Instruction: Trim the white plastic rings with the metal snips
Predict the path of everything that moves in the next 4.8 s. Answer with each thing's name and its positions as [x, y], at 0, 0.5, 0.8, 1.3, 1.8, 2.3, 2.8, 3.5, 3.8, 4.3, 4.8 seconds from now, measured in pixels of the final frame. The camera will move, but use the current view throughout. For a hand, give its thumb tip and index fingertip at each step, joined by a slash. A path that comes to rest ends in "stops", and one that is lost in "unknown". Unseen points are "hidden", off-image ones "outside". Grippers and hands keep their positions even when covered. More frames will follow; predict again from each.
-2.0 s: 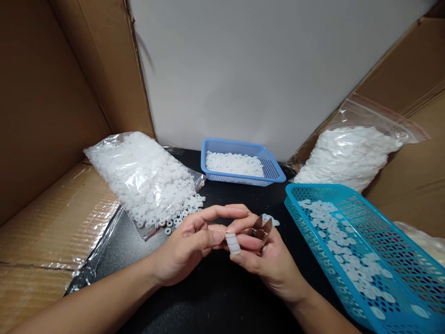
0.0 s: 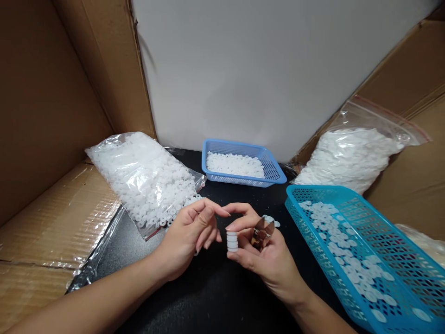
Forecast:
metal thread snips: [262, 233] [257, 165] [245, 179] [219, 216] [245, 203] [245, 227] [252, 237] [265, 244] [255, 246] [259, 239] [245, 219]
tall stack of white plastic rings: [232, 241] [248, 160] hidden hidden hidden hidden hidden hidden hidden hidden hidden
stack of white plastic rings: hidden hidden hidden hidden [221, 204] [225, 219] [224, 231] [236, 229] [233, 229] [225, 219] [223, 220]
left hand: [219, 202]/[226, 219] [183, 178]/[188, 179] [203, 210]/[206, 211] [202, 204]/[200, 206] [215, 203]/[205, 205] [229, 214]/[222, 210] [227, 220]/[229, 205] [242, 243]/[238, 215] [240, 241]/[237, 216] [235, 229]/[229, 212] [235, 229]/[224, 212]
right hand: [227, 252]/[228, 235] [242, 164]/[244, 159] [227, 177]/[229, 179] [211, 214]/[208, 215] [216, 205]/[219, 206] [219, 225]/[226, 217] [218, 237]/[225, 228] [229, 233]/[235, 226] [232, 233]/[234, 226] [235, 228]/[234, 214] [252, 227]/[247, 197]

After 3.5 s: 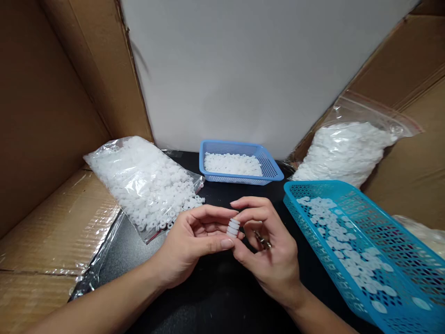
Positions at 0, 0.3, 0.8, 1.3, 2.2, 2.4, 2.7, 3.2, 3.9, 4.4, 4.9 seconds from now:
metal thread snips: [262, 242] [252, 245] [256, 238] [242, 219] [243, 231] [244, 231] [248, 233] [251, 233] [252, 235] [252, 235] [268, 198]
stack of white plastic rings: [233, 229] [230, 229] [222, 219] [220, 221] [224, 227] [225, 229] [227, 232] [227, 232] [227, 235] [228, 235] [230, 234]
left hand: [239, 242]/[235, 215] [237, 240]/[233, 216] [232, 229]/[225, 213] [231, 229]/[221, 213] [236, 239]/[223, 220] [238, 240]/[224, 222] [238, 244]/[227, 225] [237, 244]/[227, 225] [236, 246]/[227, 229] [236, 247]/[226, 230] [236, 249]/[239, 217]
right hand: [227, 233]/[233, 225] [230, 233]/[231, 226] [233, 228]/[231, 214] [249, 226]/[242, 197] [248, 230]/[231, 208] [248, 232]/[232, 209] [253, 233]/[230, 212] [256, 236]/[230, 222] [256, 239]/[233, 223] [263, 238]/[235, 226] [269, 203]/[259, 180]

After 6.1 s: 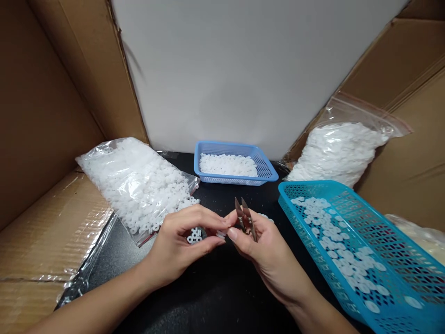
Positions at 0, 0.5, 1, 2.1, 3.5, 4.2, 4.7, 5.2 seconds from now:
metal thread snips: [245, 220] [256, 219] [268, 217] [242, 221] [253, 210] [230, 228] [233, 233] [235, 235]
stack of white plastic rings: [222, 234] [223, 230] [223, 233] [227, 240] [220, 232] [216, 225] [217, 227] [219, 228]
left hand: [228, 240]/[233, 232] [229, 238]/[225, 209] [229, 241]/[224, 216] [221, 245]/[230, 211] [226, 240]/[221, 202] [225, 231]/[218, 213] [227, 235]/[220, 217] [228, 235]/[221, 218]
right hand: [223, 227]/[225, 231] [318, 204]/[322, 211] [244, 212]/[241, 215] [225, 236]/[224, 222] [254, 217]/[229, 196] [241, 231]/[227, 206] [240, 233]/[224, 209] [241, 232]/[221, 213]

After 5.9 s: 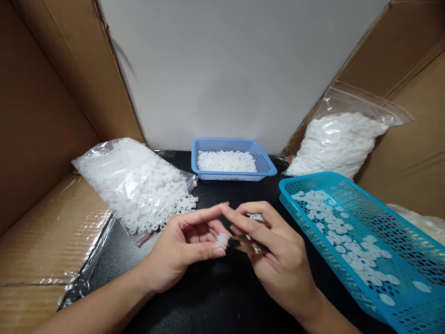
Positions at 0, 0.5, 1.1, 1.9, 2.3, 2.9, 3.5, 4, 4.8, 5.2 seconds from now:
metal thread snips: [247, 240] [245, 232] [262, 243] [236, 230] [244, 250] [262, 215] [270, 226] [254, 227] [247, 228] [245, 226]
stack of white plastic rings: [222, 240] [222, 238] [222, 235] [216, 232] [217, 229] [217, 226] [218, 232] [226, 234] [224, 238] [222, 232]
left hand: [229, 251]/[227, 206] [213, 237]/[229, 216] [226, 238]/[221, 199] [222, 242]/[209, 232] [230, 240]/[218, 233] [224, 228]/[217, 221] [225, 238]/[217, 213] [226, 234]/[225, 211] [221, 228]/[219, 217] [224, 231]/[220, 209]
right hand: [244, 222]/[222, 215] [213, 232]/[220, 231] [223, 241]/[219, 229] [234, 236]/[230, 204] [223, 236]/[209, 240] [263, 216]/[257, 219] [236, 220]/[231, 219] [221, 230]/[222, 231] [218, 239]/[221, 237] [215, 234]/[216, 228]

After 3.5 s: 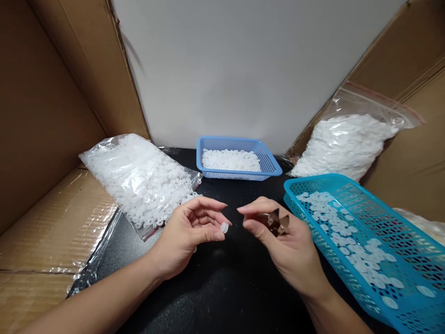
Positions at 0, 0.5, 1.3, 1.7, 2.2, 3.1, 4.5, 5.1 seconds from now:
metal thread snips: [277, 224] [261, 224] [254, 224] [251, 222] [245, 201] [221, 233] [257, 213] [263, 223]
stack of white plastic rings: [225, 227] [233, 229] [231, 233] [229, 228] [228, 196] hidden hidden hidden
left hand: [232, 234]/[224, 209] [233, 229]/[232, 208] [228, 224]/[226, 213] [230, 227]/[227, 206] [192, 182]/[197, 191] [176, 179]/[184, 178] [225, 217]/[221, 216] [235, 237]/[230, 226]
right hand: [243, 217]/[238, 215] [228, 225]/[228, 227] [225, 234]/[227, 232] [222, 230]/[222, 224] [224, 192]/[223, 195] [208, 232]/[205, 234] [235, 211]/[242, 228] [231, 224]/[235, 221]

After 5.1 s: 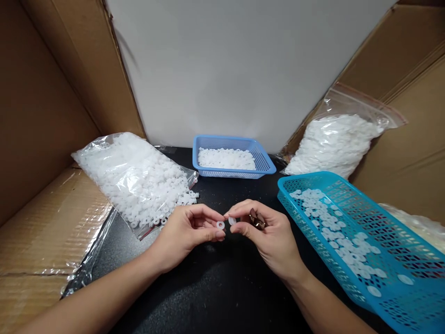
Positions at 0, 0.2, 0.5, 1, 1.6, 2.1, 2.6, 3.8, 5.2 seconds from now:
metal thread snips: [257, 220] [257, 210] [256, 213] [249, 232] [247, 239] [247, 239] [250, 243] stops
short stack of white plastic rings: [220, 225] [219, 224] [218, 227] [222, 227] [222, 232] [223, 234] stops
left hand: [230, 234]/[225, 223] [232, 232]/[224, 223] [230, 235]/[219, 226] [228, 227]/[220, 235] [231, 227]/[228, 242] [227, 226]/[231, 241] [231, 233]/[226, 262] [233, 234]/[239, 247] [233, 242]/[236, 247]
right hand: [226, 222]/[230, 218] [230, 213]/[231, 213] [227, 221]/[232, 219] [217, 236]/[221, 229] [218, 236]/[221, 231] [218, 237]/[219, 231] [217, 247]/[221, 240] [218, 245]/[222, 236] [222, 236]/[221, 238]

